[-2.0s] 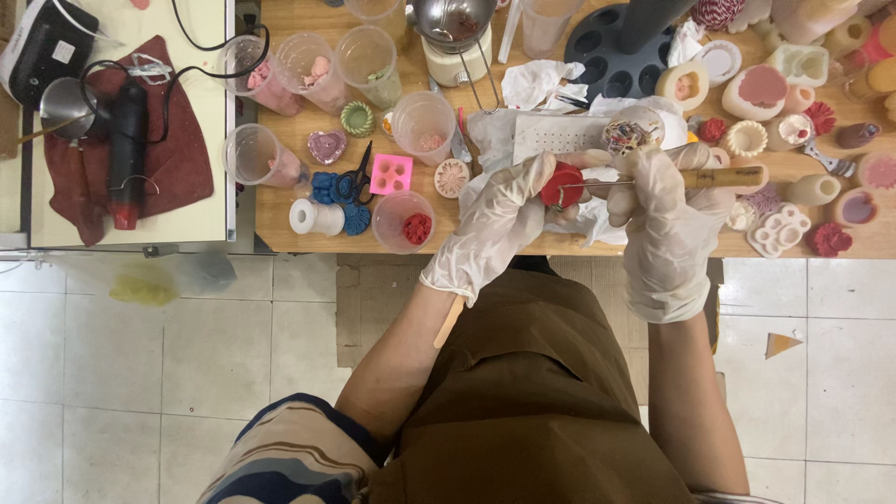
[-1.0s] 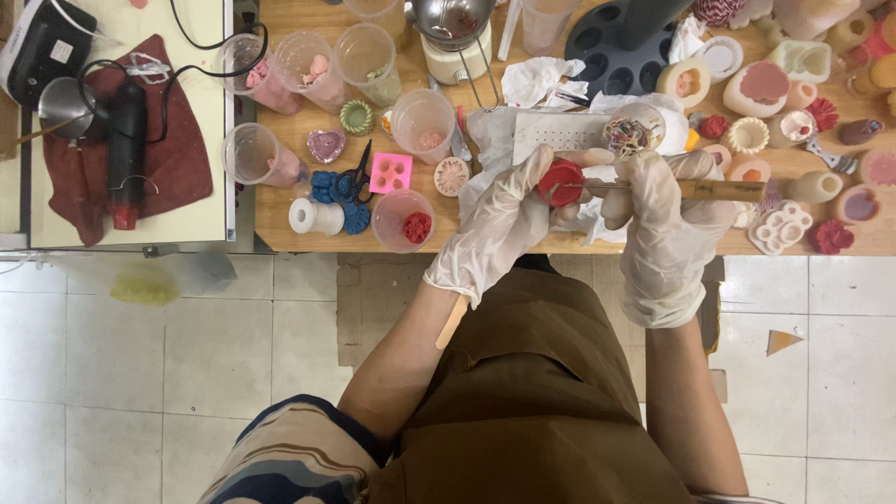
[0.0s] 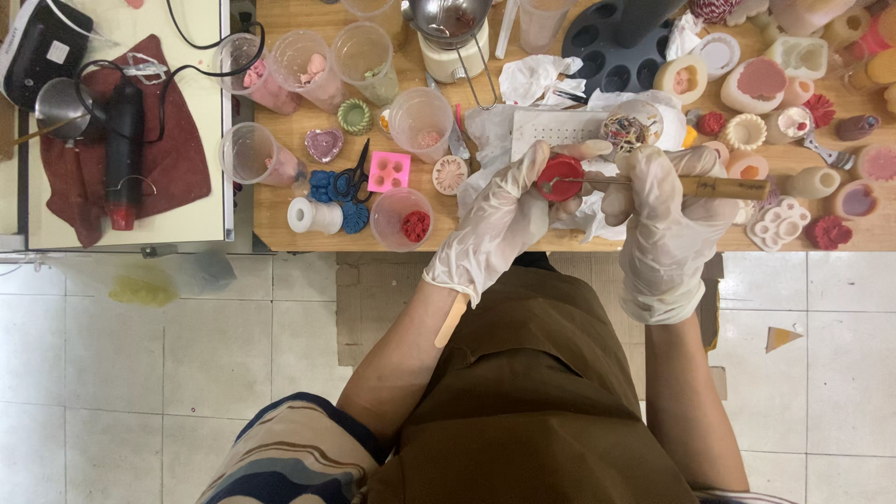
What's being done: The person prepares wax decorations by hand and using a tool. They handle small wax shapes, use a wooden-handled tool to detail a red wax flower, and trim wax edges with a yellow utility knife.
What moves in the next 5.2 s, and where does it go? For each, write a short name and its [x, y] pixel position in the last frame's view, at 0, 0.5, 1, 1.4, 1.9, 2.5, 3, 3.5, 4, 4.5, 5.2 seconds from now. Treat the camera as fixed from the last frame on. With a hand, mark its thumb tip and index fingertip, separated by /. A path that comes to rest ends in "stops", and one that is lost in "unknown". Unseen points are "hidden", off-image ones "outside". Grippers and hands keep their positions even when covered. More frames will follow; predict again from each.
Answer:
red wax flower: [560, 178] [559, 179] [555, 175] [553, 171] [581, 157] [651, 112] [645, 88] [655, 117] [668, 117] [665, 112] [683, 116]
wooden-handled needle tool: [689, 186] [679, 189] [638, 218] [621, 232] [645, 214] [708, 161] [791, 142] [727, 141] [724, 136] [722, 135] [730, 144]
left hand: [534, 145]/[577, 150] [529, 150]/[575, 148] [524, 155]/[564, 144] [522, 151]/[562, 142] [556, 138]/[589, 133] [637, 91]/[670, 89] [641, 90]/[658, 62] [664, 146]/[659, 94] [651, 124]/[662, 98] [655, 111]/[657, 95] [666, 125]/[669, 104]
right hand: [644, 156]/[637, 163] [637, 163]/[637, 156] [598, 178]/[598, 190] [580, 182]/[584, 195] [605, 167]/[601, 177] [675, 116]/[672, 124] [774, 98]/[748, 104] [695, 114]/[690, 111] [687, 107]/[690, 109] [681, 107]/[688, 108] [689, 115]/[692, 111]

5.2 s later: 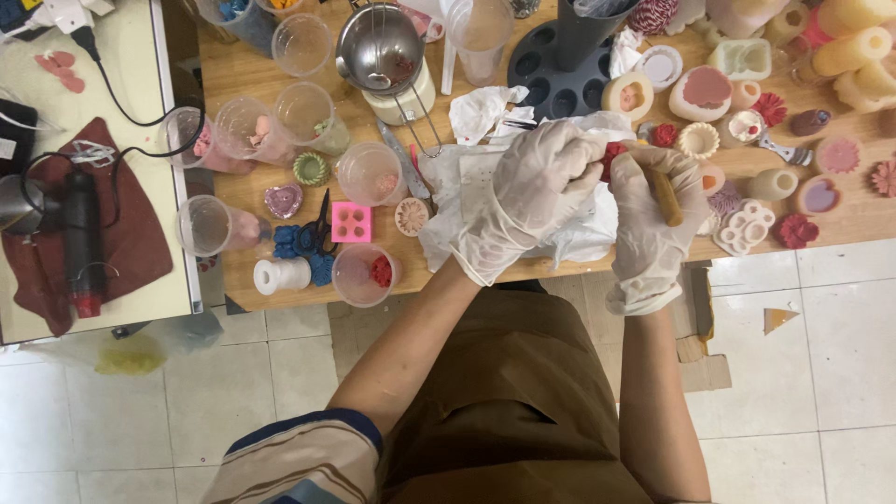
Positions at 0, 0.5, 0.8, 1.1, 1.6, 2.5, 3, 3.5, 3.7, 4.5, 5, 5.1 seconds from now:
red wax flower: [610, 161] [605, 156] [604, 152] [610, 156] [606, 151] [588, 163] [599, 163] [606, 164] [630, 154] [626, 155] [620, 167] [617, 166]
wooden-handled needle tool: [659, 186] [650, 194] [650, 177] [651, 173] [650, 181] [640, 176] [640, 183] [640, 191] [689, 186] [664, 189] [657, 196] [657, 195]
left hand: [595, 174]/[593, 155] [587, 172]/[586, 154] [589, 174]/[583, 150] [593, 177]/[588, 152] [586, 178]/[586, 156] [569, 157]/[574, 151] [581, 168]/[583, 154] [565, 159]/[578, 161] [562, 149]/[571, 147] [596, 172]/[592, 158] [598, 175]/[599, 157] [593, 173]/[590, 161]
right hand: [616, 160]/[620, 156] [605, 163]/[624, 160] [607, 164]/[624, 143] [609, 165]/[614, 146] [603, 162]/[610, 153] [598, 176]/[603, 147] [610, 160]/[592, 145] [577, 185]/[611, 145] [652, 155]/[640, 144] [622, 181]/[627, 139] [601, 198]/[622, 143] [599, 195]/[620, 142]

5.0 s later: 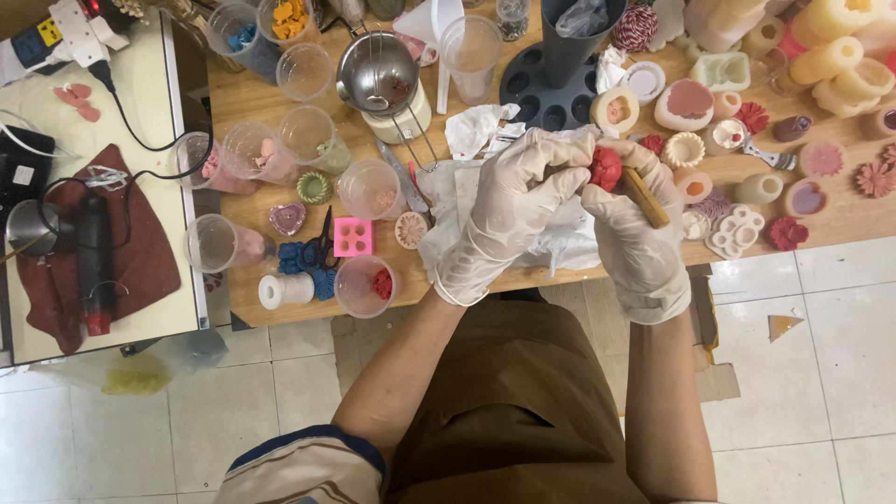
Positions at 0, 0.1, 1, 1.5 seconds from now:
red wax flower: [605, 168] [603, 167] [580, 172] [659, 230]
wooden-handled needle tool: [641, 193] [641, 192] [624, 198] [696, 251]
left hand: [585, 176]/[585, 159] [581, 175]/[578, 164] [558, 177]/[558, 174] [625, 208]/[625, 200]
right hand: [588, 197]/[606, 145] [586, 194]/[604, 144] [560, 199]/[582, 150] [639, 245]/[657, 213]

